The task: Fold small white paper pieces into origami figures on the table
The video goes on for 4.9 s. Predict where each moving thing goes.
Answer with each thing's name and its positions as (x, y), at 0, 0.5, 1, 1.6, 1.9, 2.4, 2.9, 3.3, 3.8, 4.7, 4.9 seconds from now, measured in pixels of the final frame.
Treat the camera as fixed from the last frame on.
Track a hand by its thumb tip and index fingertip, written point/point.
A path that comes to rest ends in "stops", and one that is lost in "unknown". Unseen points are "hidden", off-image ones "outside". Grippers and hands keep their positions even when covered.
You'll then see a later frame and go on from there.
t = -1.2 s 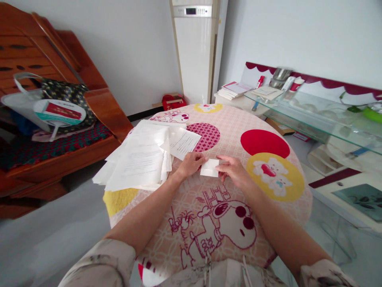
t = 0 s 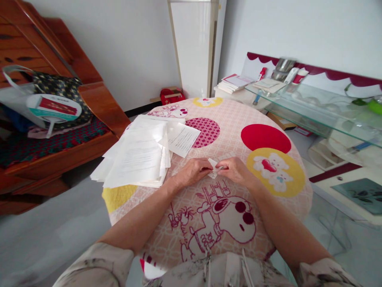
left hand: (212, 170)/(213, 174) (207, 164)/(207, 168) (206, 161)/(205, 163) (206, 162)/(205, 163) (210, 165)/(209, 163) (210, 165)/(206, 168) (207, 162)/(205, 166) (207, 162)/(206, 166) (207, 162)/(206, 166) (204, 167)/(203, 165) (203, 167)/(203, 165)
right hand: (218, 172)/(215, 172) (221, 166)/(221, 172) (221, 165)/(222, 170) (219, 165)/(221, 169) (220, 164)/(222, 169) (219, 164)/(221, 169) (218, 164)/(221, 169) (219, 164)/(221, 169) (226, 165)/(223, 165) (213, 166)/(211, 165) (212, 167)/(211, 165)

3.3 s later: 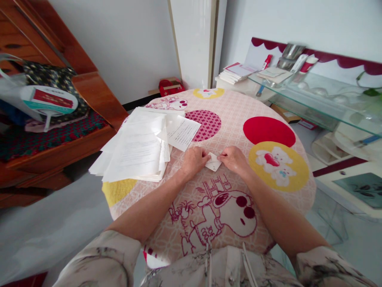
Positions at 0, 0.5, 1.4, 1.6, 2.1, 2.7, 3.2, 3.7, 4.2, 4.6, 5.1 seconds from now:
left hand: (208, 156)/(206, 160) (208, 156)/(206, 160) (204, 161)/(203, 159) (203, 161)/(203, 159) (201, 162)/(203, 160) (203, 162)/(204, 160) (202, 162)/(204, 157) (200, 162)/(206, 156) (213, 156)/(207, 158) stops
right hand: (220, 158)/(222, 163) (227, 159)/(224, 159) (214, 160)/(211, 159) (212, 161)/(211, 159) (213, 160)/(211, 159) (216, 160)/(212, 160) (221, 160)/(219, 160) (218, 161)/(221, 161) (216, 152)/(221, 157) (215, 155)/(215, 157) (214, 154)/(213, 158)

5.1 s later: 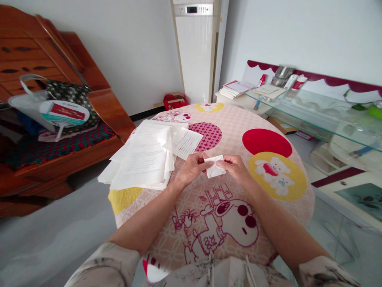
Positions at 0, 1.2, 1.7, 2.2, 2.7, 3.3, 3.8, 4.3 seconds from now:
left hand: (216, 163)/(209, 166) (216, 164)/(212, 159) (212, 162)/(214, 158) (215, 163)/(210, 163) (213, 163)/(209, 165) stops
right hand: (216, 164)/(215, 167) (219, 163)/(218, 159) (218, 162)/(218, 159) (217, 165)/(217, 161) (217, 165)/(217, 163) (216, 165)/(217, 167) (216, 165)/(218, 169) (220, 162)/(220, 168)

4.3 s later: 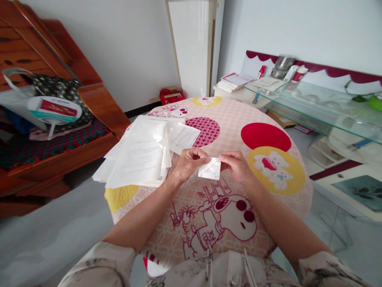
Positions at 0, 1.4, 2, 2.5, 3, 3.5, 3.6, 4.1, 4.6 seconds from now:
small folded white paper: (210, 168) (214, 163) (211, 157) (211, 160) (210, 168) stops
left hand: (210, 160)/(205, 162) (213, 165)/(210, 153) (211, 160)/(204, 156) (201, 163)/(206, 163) (204, 174)/(204, 179) (203, 169)/(202, 173) stops
right hand: (218, 158)/(218, 164) (218, 158)/(220, 162) (214, 159)/(213, 163) (217, 165)/(215, 171) (215, 174)/(218, 181) (217, 167)/(220, 174) (217, 167)/(220, 172) (221, 168)/(222, 172) (221, 168)/(223, 172)

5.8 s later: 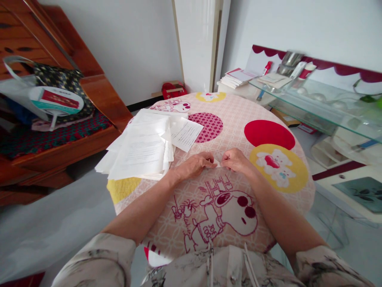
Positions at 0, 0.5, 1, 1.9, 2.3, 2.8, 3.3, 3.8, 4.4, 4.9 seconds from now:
small folded white paper: (217, 163) (218, 164) (211, 163) (210, 163) (210, 162) (214, 156) (216, 154) (215, 156) (216, 151) (216, 151)
left hand: (208, 166)/(217, 170) (211, 166)/(215, 171) (203, 163)/(209, 161) (202, 166)/(210, 162) (207, 162)/(209, 160) (213, 161)/(210, 163) (216, 157)/(203, 165) (215, 155)/(211, 161) (214, 153)/(210, 159) (215, 154)/(211, 157)
right hand: (222, 165)/(223, 166) (229, 165)/(229, 166) (215, 165)/(214, 165) (212, 166)/(213, 166) (212, 166)/(214, 166) (216, 161)/(219, 165) (217, 159)/(225, 165) (220, 157)/(223, 164) (217, 155)/(216, 160) (218, 153)/(215, 159)

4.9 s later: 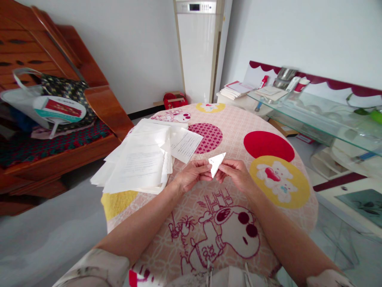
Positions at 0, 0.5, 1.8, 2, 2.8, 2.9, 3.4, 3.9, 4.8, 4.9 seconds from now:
small folded white paper: (216, 163) (218, 166) (213, 167) (213, 168) (211, 173) (211, 173) (212, 173) (214, 171) (212, 166) (211, 165)
left hand: (215, 166)/(211, 169) (217, 169)/(213, 173) (211, 170)/(214, 157) (211, 168)/(215, 158) (213, 164)/(208, 172) (212, 163)/(208, 171) (210, 163)/(207, 172) (216, 167)/(212, 173) stops
right hand: (218, 166)/(215, 171) (217, 168)/(216, 171) (221, 169)/(212, 165) (223, 169)/(213, 166) (220, 171)/(209, 172) (219, 171)/(211, 166) (214, 169)/(213, 176) (216, 166)/(216, 174) (213, 174)/(217, 180) (213, 173)/(217, 179)

